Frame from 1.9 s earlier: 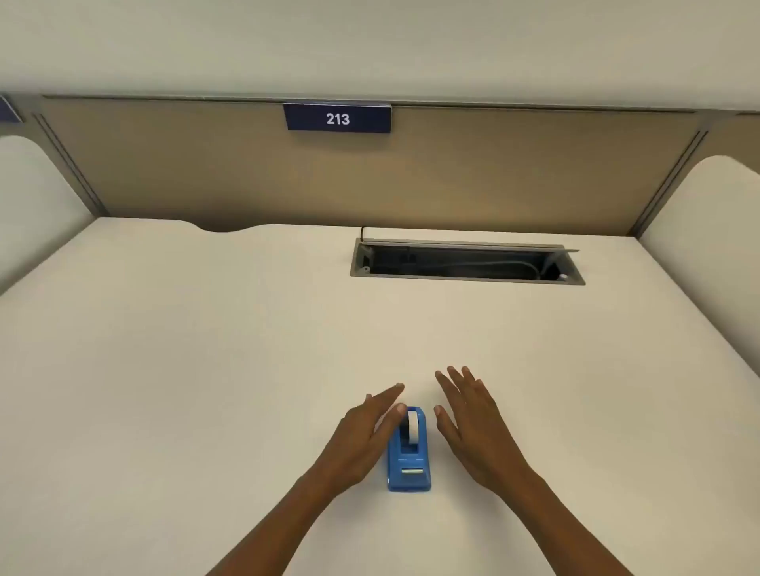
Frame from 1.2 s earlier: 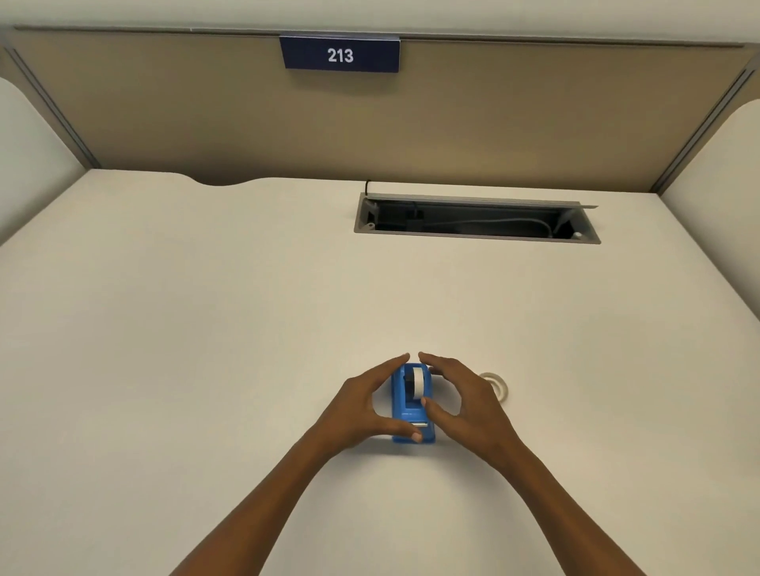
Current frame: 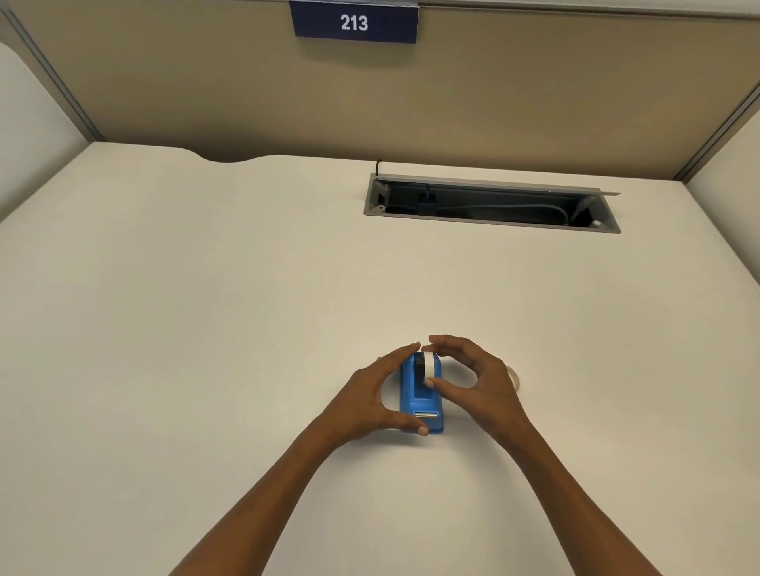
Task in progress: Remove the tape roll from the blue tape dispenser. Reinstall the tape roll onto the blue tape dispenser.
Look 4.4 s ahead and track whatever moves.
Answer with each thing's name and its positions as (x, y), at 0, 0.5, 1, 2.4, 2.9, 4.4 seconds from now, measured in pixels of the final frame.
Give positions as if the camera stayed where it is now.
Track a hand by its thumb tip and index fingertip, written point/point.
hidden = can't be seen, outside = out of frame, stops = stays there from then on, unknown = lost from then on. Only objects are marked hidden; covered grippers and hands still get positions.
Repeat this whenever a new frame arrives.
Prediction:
small white tape roll: (429, 366) (428, 356) (435, 346) (437, 336) (439, 314) (423, 315)
black dispenser spindle: (420, 367) (419, 359) (424, 344) stops
left hand: (427, 430)/(421, 346) (426, 429)/(420, 345) (419, 361)/(421, 328) (413, 339)/(415, 327) stops
right hand: (425, 381)/(431, 341) (427, 371)/(425, 340) (437, 344)/(431, 328) (438, 354)/(437, 318) (437, 328)/(442, 299) (469, 362)/(487, 341)

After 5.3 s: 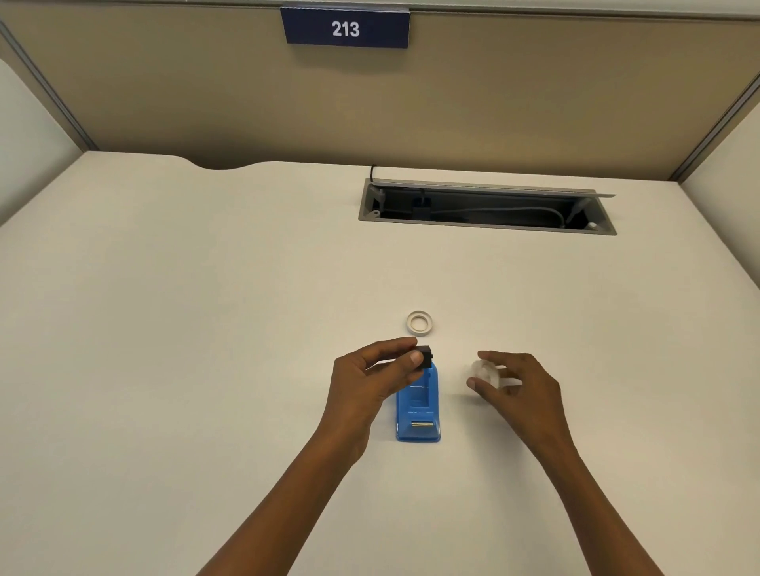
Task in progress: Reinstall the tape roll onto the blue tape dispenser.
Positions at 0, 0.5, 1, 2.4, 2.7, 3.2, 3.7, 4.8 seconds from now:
black dispenser spindle: (424, 356) (435, 357) (432, 357) (417, 370) (416, 373) stops
clear tape roll: (484, 375) (450, 356) (440, 359) (423, 369) stops
left hand: (418, 358)/(418, 342) (430, 360)/(430, 339) (431, 361)/(432, 340) (398, 378)/(398, 355) (403, 382)/(399, 356) (410, 382)/(403, 349) (426, 392)/(421, 357) (423, 384)/(408, 337)
right hand: (470, 381)/(480, 355) (444, 385)/(446, 336) (440, 384)/(438, 333) (421, 387)/(424, 347) (420, 388)/(422, 348) (417, 388)/(419, 352) (419, 386)/(425, 339) (420, 376)/(416, 354)

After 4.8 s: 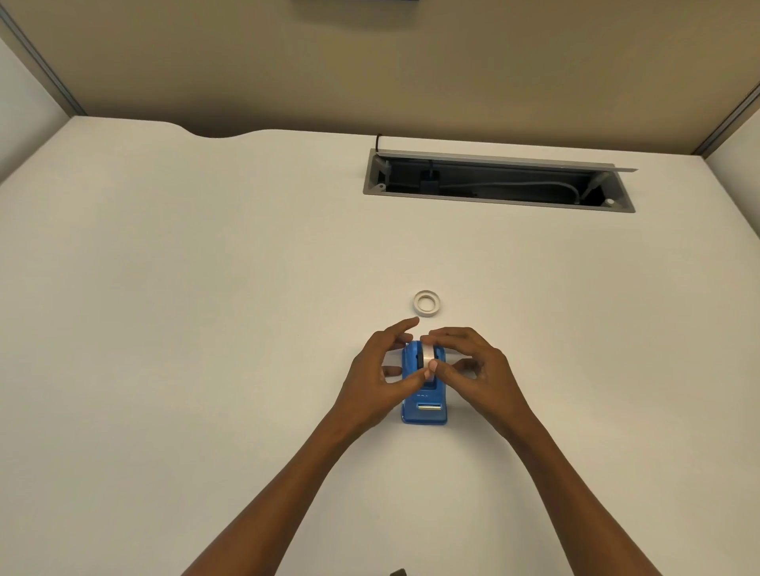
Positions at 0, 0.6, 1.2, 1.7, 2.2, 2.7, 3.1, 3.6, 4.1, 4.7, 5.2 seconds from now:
left hand: (431, 367)/(416, 319) (428, 375)/(417, 335) (429, 368)/(422, 332) (429, 374)/(421, 333) (429, 373)/(427, 339) (425, 366)/(426, 336) (429, 376)/(427, 336) (431, 378)/(427, 338) (430, 376)/(426, 338) (430, 375)/(426, 338) (427, 369)/(422, 323)
right hand: (427, 359)/(424, 336) (429, 343)/(425, 340) (438, 358)/(429, 341) (429, 360)/(430, 341) (430, 348)/(428, 340) (448, 361)/(430, 351) (428, 367)/(429, 340) (429, 351)/(429, 343) (436, 345)/(434, 340) (430, 337)/(430, 336) (442, 359)/(427, 349)

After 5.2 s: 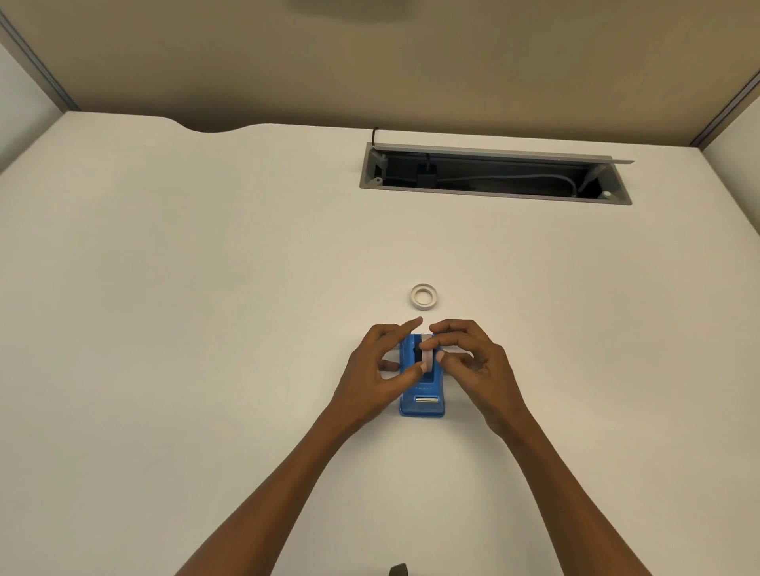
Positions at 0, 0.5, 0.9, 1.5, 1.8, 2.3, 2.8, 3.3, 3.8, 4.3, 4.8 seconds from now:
right hand: (439, 352)/(424, 342) (425, 351)/(423, 336) (436, 340)/(430, 331) (427, 357)/(427, 336) (429, 346)/(428, 337) (444, 349)/(429, 344) (426, 357)/(426, 333) (426, 338)/(427, 335) (448, 353)/(431, 342) (430, 359)/(429, 334) (429, 342)/(429, 335)

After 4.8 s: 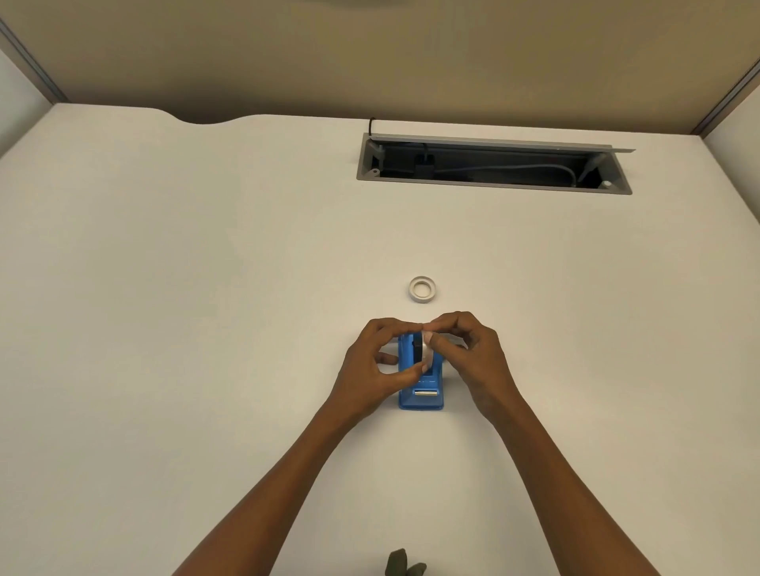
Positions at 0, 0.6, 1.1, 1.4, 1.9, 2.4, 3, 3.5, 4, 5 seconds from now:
left hand: (426, 363)/(419, 324) (426, 364)/(417, 325) (426, 364)/(420, 324) (427, 364)/(420, 325) (428, 364)/(418, 323) (428, 366)/(418, 324) (425, 410)/(412, 320) stops
right hand: (428, 335)/(427, 328) (422, 356)/(428, 326) (424, 338)/(429, 326) (442, 322)/(432, 318) (419, 348)/(421, 331) (425, 343)/(424, 336) (429, 345)/(429, 343) (431, 349)/(433, 357) (435, 370)/(438, 374) (433, 398)/(431, 398)

